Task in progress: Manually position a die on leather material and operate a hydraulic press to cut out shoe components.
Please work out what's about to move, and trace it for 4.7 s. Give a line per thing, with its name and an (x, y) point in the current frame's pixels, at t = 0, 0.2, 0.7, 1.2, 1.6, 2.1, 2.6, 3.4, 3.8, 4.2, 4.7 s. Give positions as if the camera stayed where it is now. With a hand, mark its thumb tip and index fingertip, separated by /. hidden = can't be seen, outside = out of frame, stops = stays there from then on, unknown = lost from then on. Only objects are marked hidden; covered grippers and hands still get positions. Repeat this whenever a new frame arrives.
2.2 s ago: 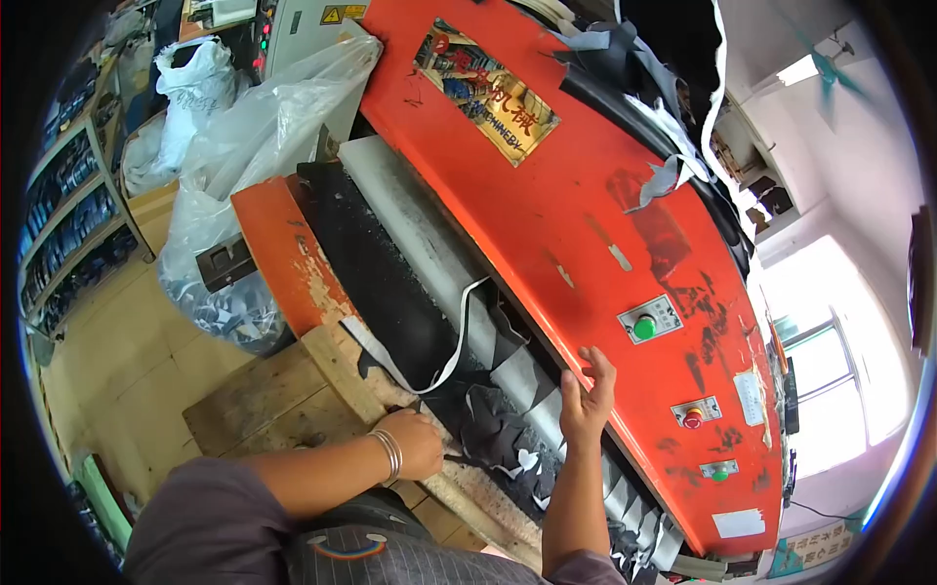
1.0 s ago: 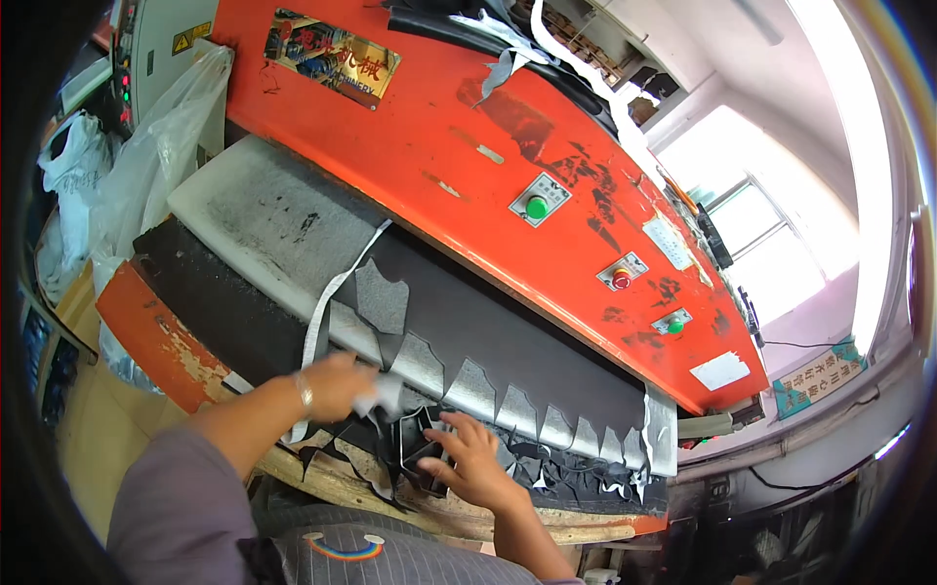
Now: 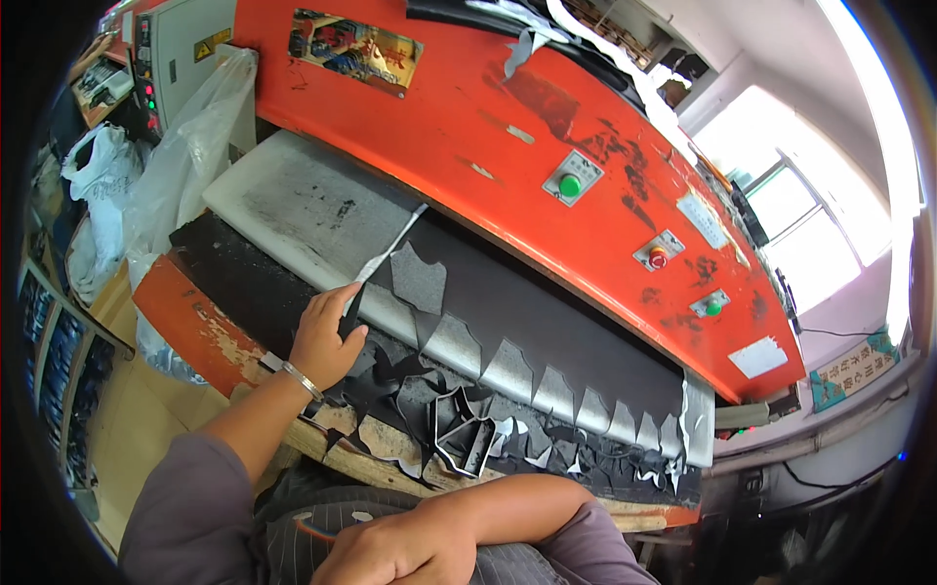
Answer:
metal cutting die: (461, 433) (463, 433) (465, 433) (509, 315) (491, 304) (490, 304) (498, 295) (501, 300) (507, 312) stops
black leather sheet: (527, 319) (521, 316) (530, 312) (557, 326) (557, 326) (557, 326) (557, 326) (557, 326) (578, 363) (604, 371) (604, 371)
sliding press table with white cutting board: (451, 347) (451, 347) (451, 347) (451, 347) (451, 347) (451, 347) (451, 347) (451, 347) (480, 353) (556, 355) (556, 355)
left hand: (361, 330)/(355, 285) (392, 321)/(397, 285) (442, 305)/(450, 294) (444, 309)/(454, 280) (440, 308)/(449, 278) (445, 312)/(458, 277) (448, 305)/(461, 271) (447, 311)/(467, 282) (454, 315)/(465, 287) (598, 295)/(591, 293) (466, 434)/(448, 434)
right hand: outside (384, 456)/(359, 435) (464, 396)/(448, 387) (501, 278)/(489, 276) (489, 316)/(519, 273) (487, 358)/(506, 312) (492, 353)/(532, 291) (492, 357)/(528, 299) (503, 373)/(540, 321) (763, 385)/(763, 375) (641, 418)/(649, 405)

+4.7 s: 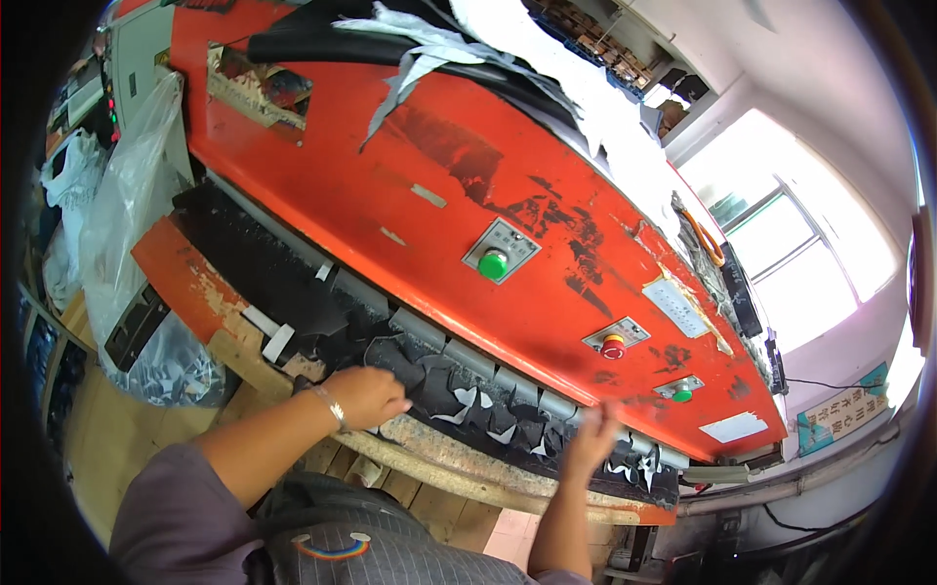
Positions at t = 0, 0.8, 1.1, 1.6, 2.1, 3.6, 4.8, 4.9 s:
metal cutting die: (457, 297) (457, 297) (450, 302) (448, 356) (409, 263) (405, 238) stops
black leather sheet: (483, 373) (484, 325) (479, 294) stops
sliding press table with white cutting board: (429, 339) (414, 316) (390, 328) stops
gray-backed cut leather piece: hidden hidden hidden (436, 377) (378, 447) (391, 420) stops
left hand: (404, 408)/(389, 408) (386, 442)/(374, 434) (409, 328)/(414, 314) (433, 369)/(435, 333) (386, 428)/(401, 413) (368, 276)/(371, 234) stops
right hand: (592, 412)/(603, 400) (407, 440)/(417, 419) (422, 307)/(468, 293) (452, 352)/(450, 342) (430, 286)/(402, 276) (419, 286)/(444, 246) stops

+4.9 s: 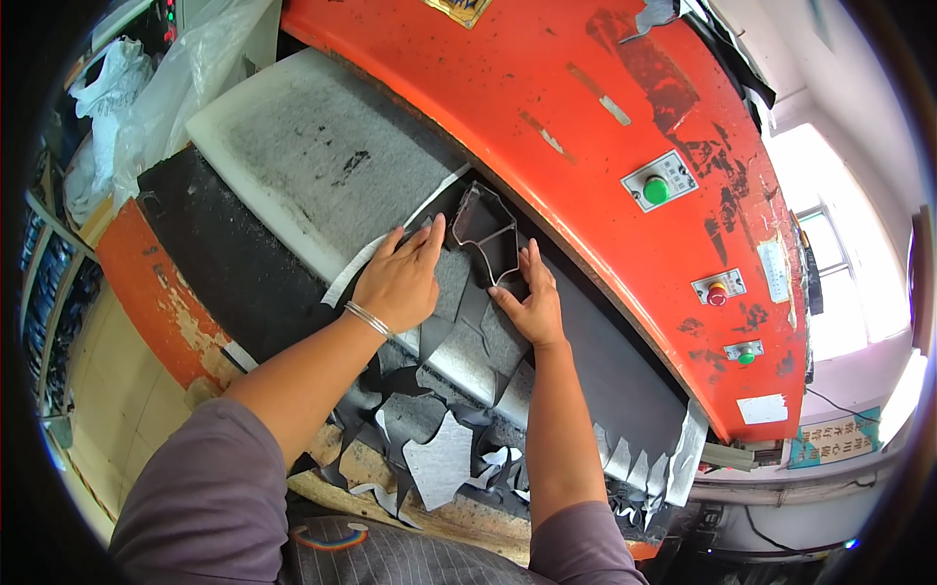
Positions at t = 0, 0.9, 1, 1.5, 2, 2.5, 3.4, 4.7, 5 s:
metal cutting die: (486, 233) (491, 235) (493, 233) (505, 214) (505, 214) (505, 214) (505, 214) (622, 459) (615, 414)
sliding press table with white cutting board: (457, 354) (457, 354) (457, 354) (451, 354) (470, 329) stops
gray-backed cut leather piece: (438, 459) (438, 459) (438, 459) (438, 459) (438, 459) (471, 439) (364, 285) (490, 321) (501, 457)
left hand: (426, 273)/(435, 216) (432, 280)/(441, 224) (432, 277)/(442, 221) (435, 266)/(446, 218) (678, 242)/(643, 254) (464, 451)/(456, 410) (343, 293)/(347, 251) (476, 335)/(470, 322) (499, 470)/(491, 449)
right hand: (493, 292)/(533, 241) (479, 300)/(523, 245) (480, 298)/(525, 242) (522, 304)/(571, 265) (770, 371)/(770, 385) (431, 525)/(452, 489) (498, 252)/(535, 211) (596, 461)/(605, 447) (585, 414)/(597, 394)

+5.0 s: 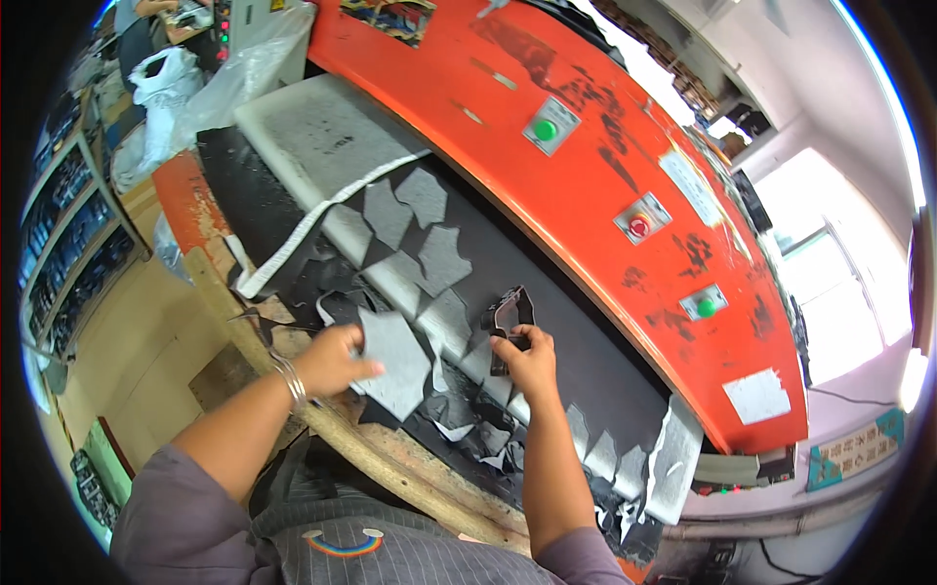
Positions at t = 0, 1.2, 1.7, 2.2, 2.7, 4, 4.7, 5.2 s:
metal cutting die: (511, 325) (456, 252) (477, 256) (477, 257) (481, 262) (492, 265) (504, 269) (495, 266)
black leather sheet: (505, 271) (509, 274) (535, 298) stops
left hand: (379, 365)/(379, 346) (414, 279)/(413, 265) (436, 270)/(456, 235) (434, 272)/(456, 241) (421, 277)/(439, 253) (443, 265)/(459, 234) stops
right hand: (496, 345)/(517, 334) (455, 316)/(488, 264) (471, 317)/(519, 282) (464, 318)/(498, 291) (465, 317)/(522, 285) (472, 329)/(528, 280) stops

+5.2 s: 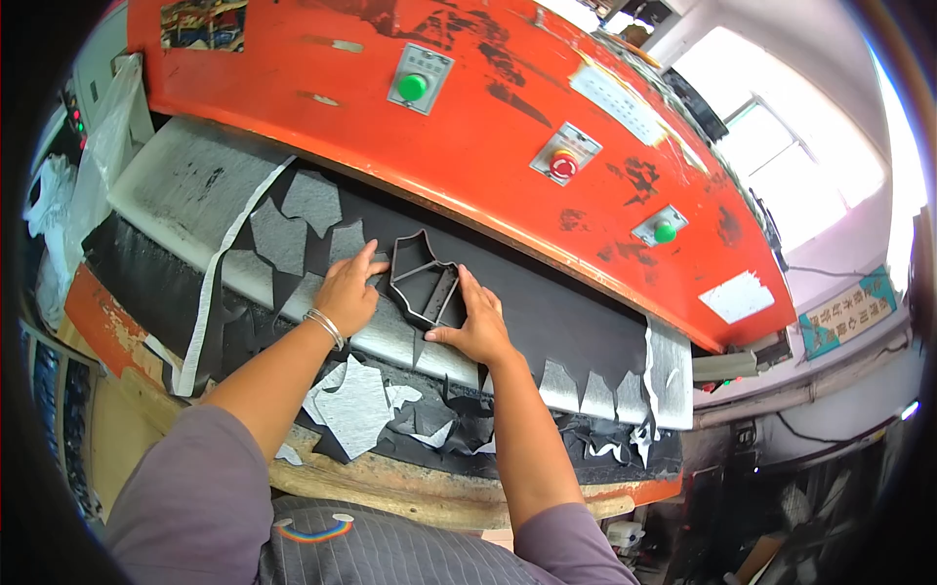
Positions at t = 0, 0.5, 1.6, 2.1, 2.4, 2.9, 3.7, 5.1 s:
metal cutting die: (425, 279) (428, 285) hidden hidden hidden (417, 283) (484, 349) (482, 303)
black leather sheet: (483, 273) (483, 273) (483, 273) (483, 273) (454, 304) (499, 271) stops
sliding press table with white cutting board: (387, 339) (387, 339) (387, 339) (387, 339) (394, 326) (417, 348) stops
gray-backed cut leather piece: hidden hidden hidden hidden hidden hidden (408, 256) (307, 349)
left hand: (366, 287)/(372, 243) (367, 293)/(371, 248) (378, 271)/(343, 290) (387, 510)/(378, 499) (394, 509)/(378, 497) (384, 337)/(383, 325) (403, 259)/(384, 230) (437, 298)/(438, 249)
right hand: (429, 343)/(466, 269) (428, 349)/(466, 275) (731, 347)/(757, 349) (392, 525)/(394, 495) (396, 526)/(395, 496) (398, 302)/(437, 264) (468, 361)/(489, 332) (483, 367)/(530, 321)

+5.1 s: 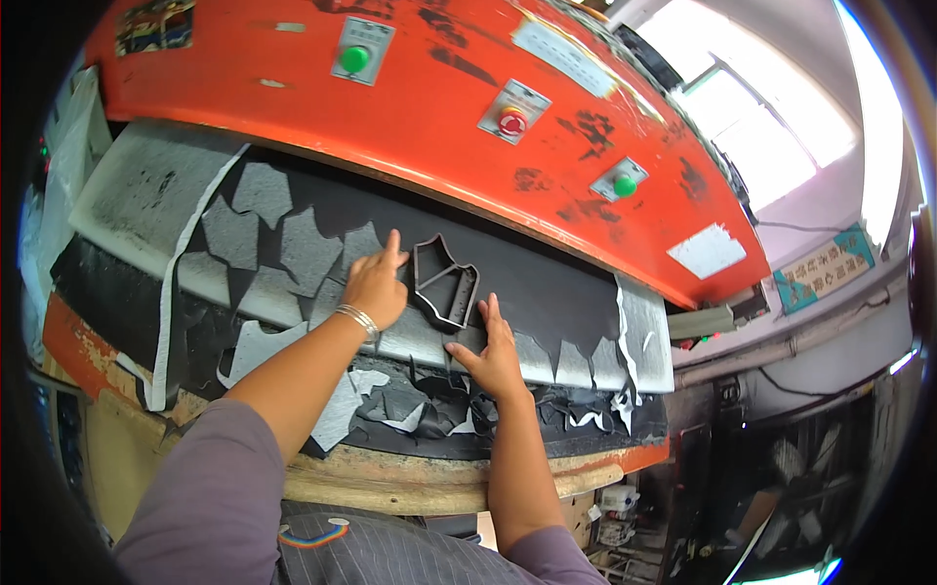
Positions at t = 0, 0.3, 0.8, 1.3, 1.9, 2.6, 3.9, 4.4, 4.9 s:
metal cutting die: (442, 282) (452, 278) (445, 281) (448, 286) hidden hidden (514, 340) (511, 308) (512, 305)
black leather sheet: (461, 249) (461, 249) (461, 249) (466, 270) (439, 242) stops
sliding press table with white cutting board: (398, 342) (398, 342) (398, 342) (405, 344) (356, 323) stops
gray-backed cut leather piece: hidden hidden hidden hidden hidden hidden (439, 445) (402, 469) (402, 469)
left hand: (394, 283)/(391, 232) (394, 278)/(394, 229) (394, 284)/(394, 238) (397, 291)/(400, 248) (304, 149)/(278, 182) (388, 499)/(382, 488) (427, 463)/(415, 450) (464, 331)/(456, 286) (472, 324)/(469, 278)
right hand: (450, 350)/(495, 297) (449, 333)/(497, 272) (441, 330)/(480, 274) (445, 336)/(489, 278) (736, 259)/(766, 261) (392, 521)/(395, 493) (499, 360)/(520, 323) (505, 356)/(537, 293) (515, 352)/(549, 298)

